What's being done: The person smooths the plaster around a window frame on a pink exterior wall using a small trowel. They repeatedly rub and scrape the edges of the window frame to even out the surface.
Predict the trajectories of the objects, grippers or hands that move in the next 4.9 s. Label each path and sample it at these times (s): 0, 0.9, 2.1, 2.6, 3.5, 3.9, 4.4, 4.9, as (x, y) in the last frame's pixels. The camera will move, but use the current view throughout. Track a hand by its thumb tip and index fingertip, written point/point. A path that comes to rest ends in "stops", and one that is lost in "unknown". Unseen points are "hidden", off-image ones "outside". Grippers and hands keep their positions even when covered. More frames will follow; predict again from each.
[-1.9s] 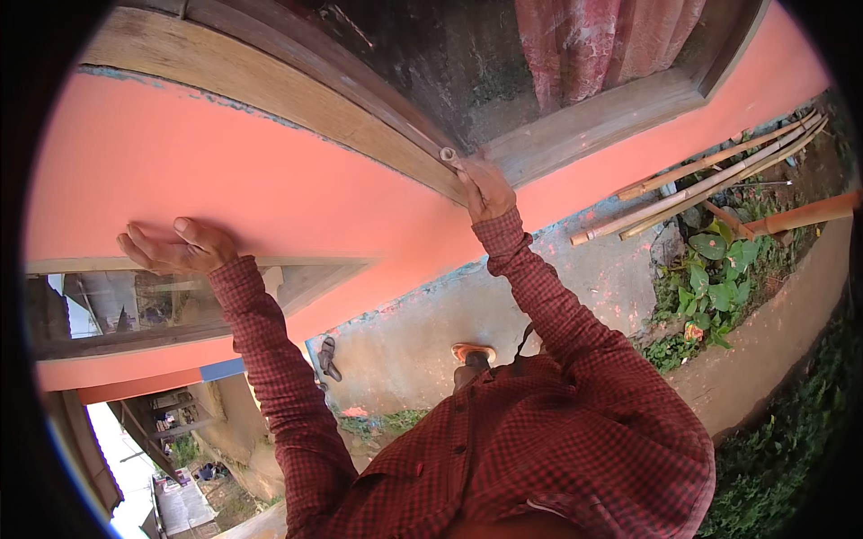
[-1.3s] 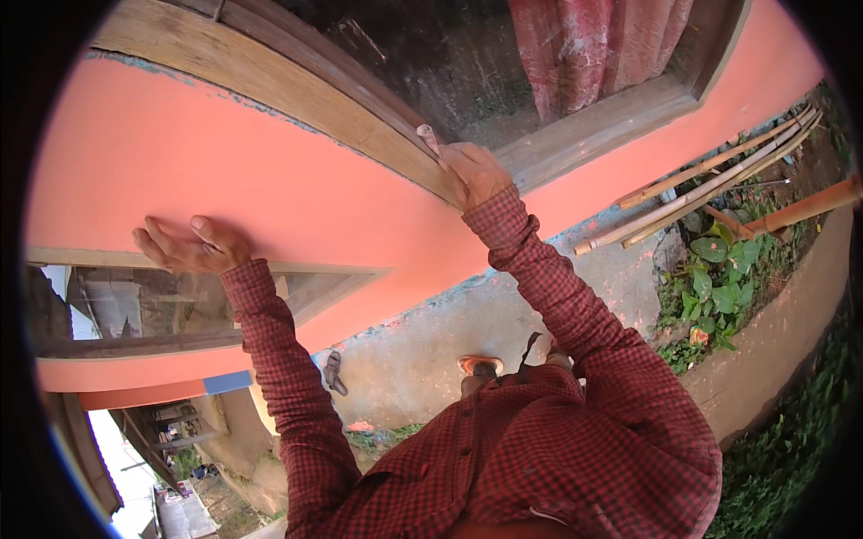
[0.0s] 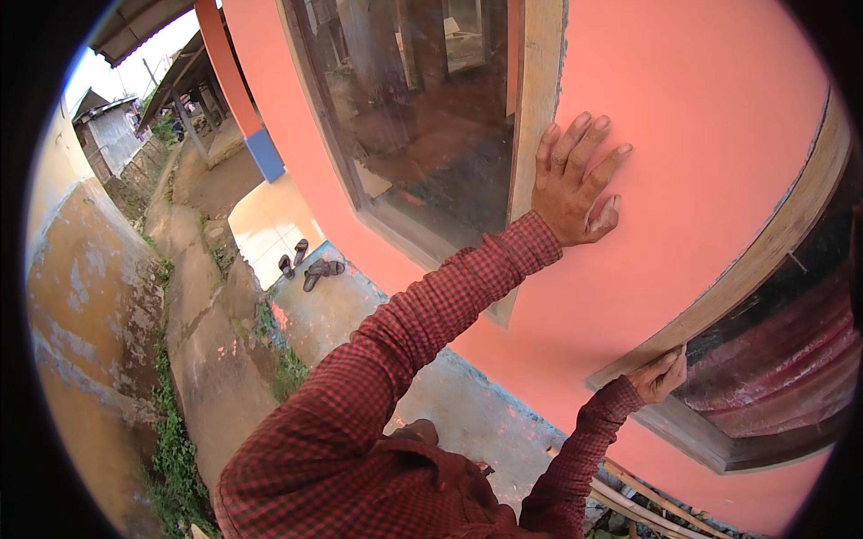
folded reddish-brown sandpaper: (678, 353) hidden hidden hidden (607, 384) (611, 376) (604, 385) (552, 438)
left hand: (611, 197)/(622, 149) (629, 214)/(650, 173) (646, 228)/(658, 173) (649, 233)/(660, 178) (631, 204)/(622, 133) (624, 204)/(611, 130) (619, 195)/(614, 123) (569, 290)/(563, 232)
right hand: (669, 358)/(681, 347) (682, 373)/(689, 368) (672, 381)/(678, 378) (665, 382)/(671, 377) (608, 388)/(610, 384) (612, 381)/(615, 376) (606, 386)/(608, 383) (564, 429)/(560, 425)

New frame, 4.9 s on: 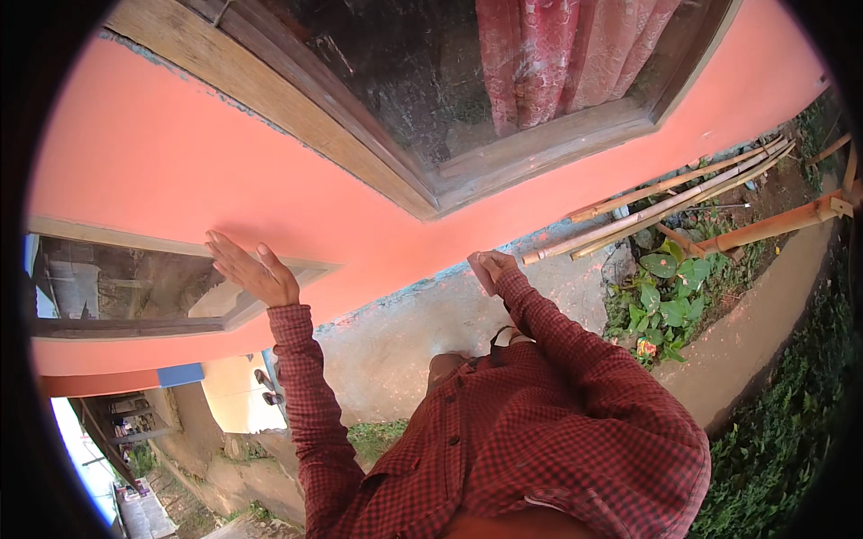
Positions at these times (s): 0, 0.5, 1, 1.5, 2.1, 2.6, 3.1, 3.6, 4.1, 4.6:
folded reddish-brown sandpaper: (481, 274) (553, 282) (668, 200) (675, 160) (677, 126) (676, 91) (671, 52) (687, 51) stops
left hand: (265, 245)/(219, 231) (443, 351)/(441, 342) (449, 360)/(445, 354) (515, 259)/(506, 243) (660, 76)/(686, 61) (681, 28)/(708, 20) unknown
right hand: (477, 259)/(474, 259) (554, 269)/(553, 260) (666, 192)/(667, 191) (679, 156)/(678, 151) (651, 118)/(650, 119) (653, 96)/(657, 110) (643, 66)/(673, 50) (661, 58)/(680, 41) (661, 58)/(680, 40) (684, 68)/(690, 47)

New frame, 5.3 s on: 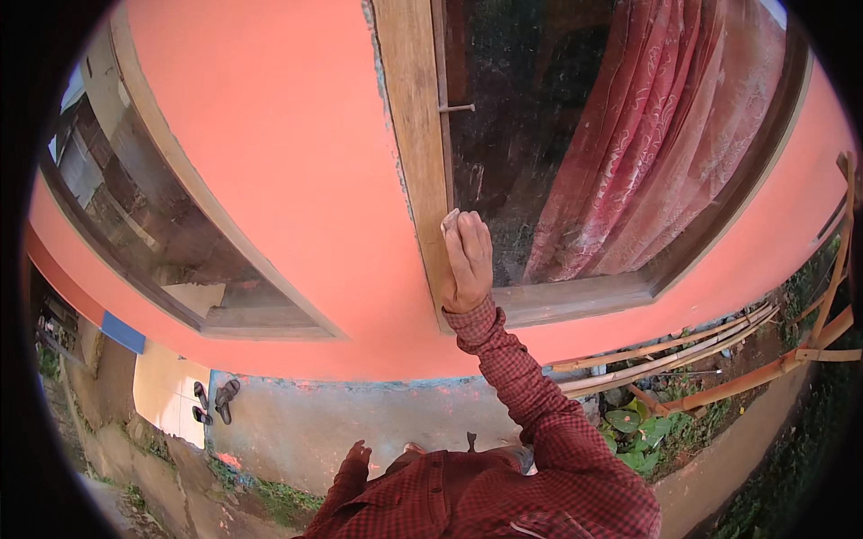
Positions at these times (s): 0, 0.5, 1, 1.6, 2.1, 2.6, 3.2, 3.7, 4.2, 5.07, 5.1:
folded reddish-brown sandpaper: (450, 221) (439, 171) (381, 175) (273, 126) (214, 130) (186, 103) (186, 89) (197, 146) (206, 128) (239, 170) (242, 189)
left hand: (372, 451)/(366, 439) (361, 441)/(356, 432) (353, 412)/(350, 401) (311, 408)/(313, 397) unknown
right hand: (456, 251)/(454, 224) (410, 213)/(436, 173) (347, 209)/(378, 163) (269, 171)/(264, 138) (216, 170)/(210, 128) (192, 156)/(181, 115) (206, 144)/(188, 108) (206, 164)/(191, 132) (225, 179)/(211, 146) (247, 193)/(232, 163) (249, 206)/(234, 181)

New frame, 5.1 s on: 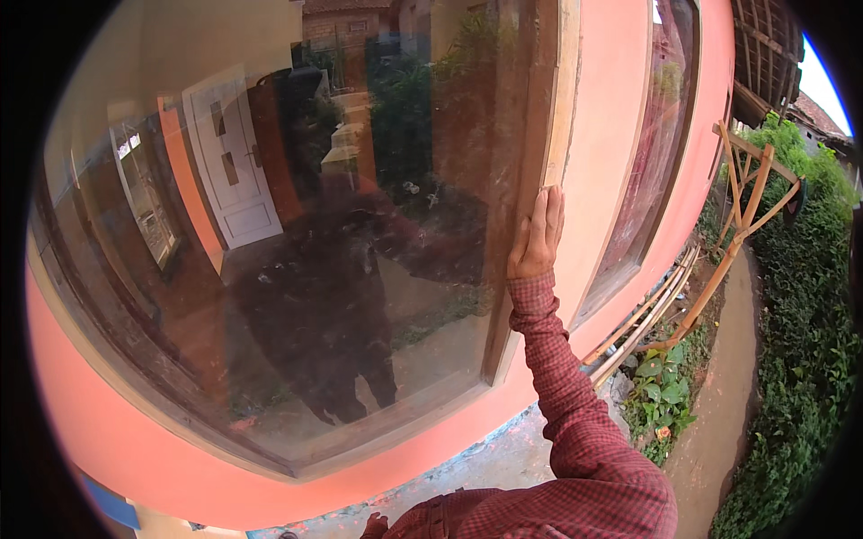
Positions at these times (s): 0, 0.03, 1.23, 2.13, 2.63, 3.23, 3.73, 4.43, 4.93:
folded reddish-brown sandpaper: (549, 191) (545, 208) hidden (112, 353) hidden hidden hidden hidden hidden
right hand: (531, 216)/(544, 185) (526, 231)/(540, 202) (513, 347)/(529, 331) (139, 351)/(112, 348) (190, 415)/(162, 419) (235, 440)/(209, 443) (237, 444)/(212, 439) (257, 459)/(235, 456) (277, 467)/(245, 467)

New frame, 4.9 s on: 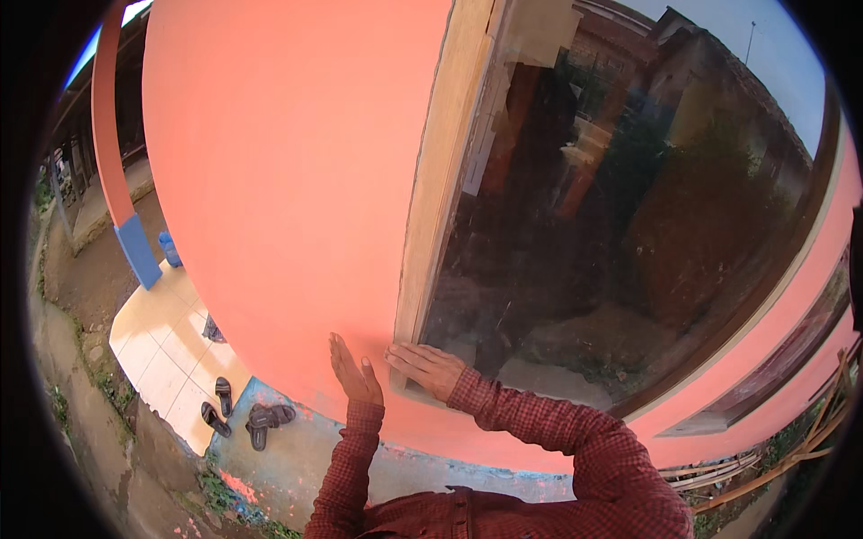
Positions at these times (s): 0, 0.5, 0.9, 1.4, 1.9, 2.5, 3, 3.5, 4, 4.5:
folded reddish-brown sandpaper: hidden outside outside outside hidden hidden (616, 459) outside outside outside
left hand: (364, 360)/(335, 340) (430, 275)/(426, 239) (425, 278)/(426, 242) (419, 274)/(422, 240) (403, 234)/(401, 204) (408, 232)/(405, 205) (395, 231)/(386, 193) (452, 430)/(465, 406) (501, 489)/(499, 488) (565, 499)/(562, 499)
right hand: (420, 371)/(393, 352) outside outside (482, 28)/outside (774, 205)/(785, 170) (785, 273)/(796, 251) (614, 460)/(619, 448) outside outside outside

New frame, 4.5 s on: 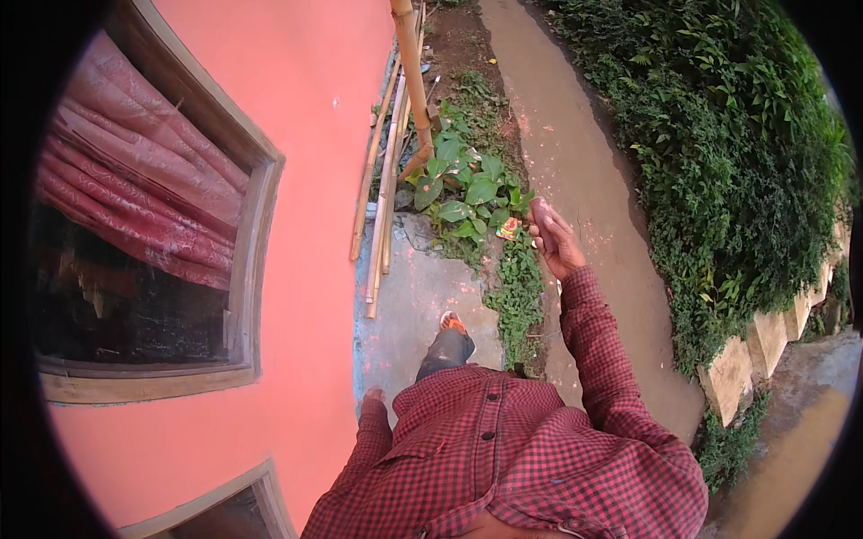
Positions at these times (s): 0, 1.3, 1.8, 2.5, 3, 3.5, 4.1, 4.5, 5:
folded reddish-brown sandpaper: (543, 224) (544, 42) (501, 4) outside outside outside hidden hidden hidden
left hand: (376, 383)/(378, 380) (470, 180)/(467, 186) (443, 66)/(444, 71) (449, 75)/(450, 79) (429, 68)/(428, 74) (422, 43)/(420, 48) (444, 41)/(443, 46) (454, 49)/(452, 54) (444, 47)/(441, 52)
right hand: (544, 219)/(538, 204) (546, 40)/(538, 37) (501, 2)/(496, 1) outside outside outside outside outside outside

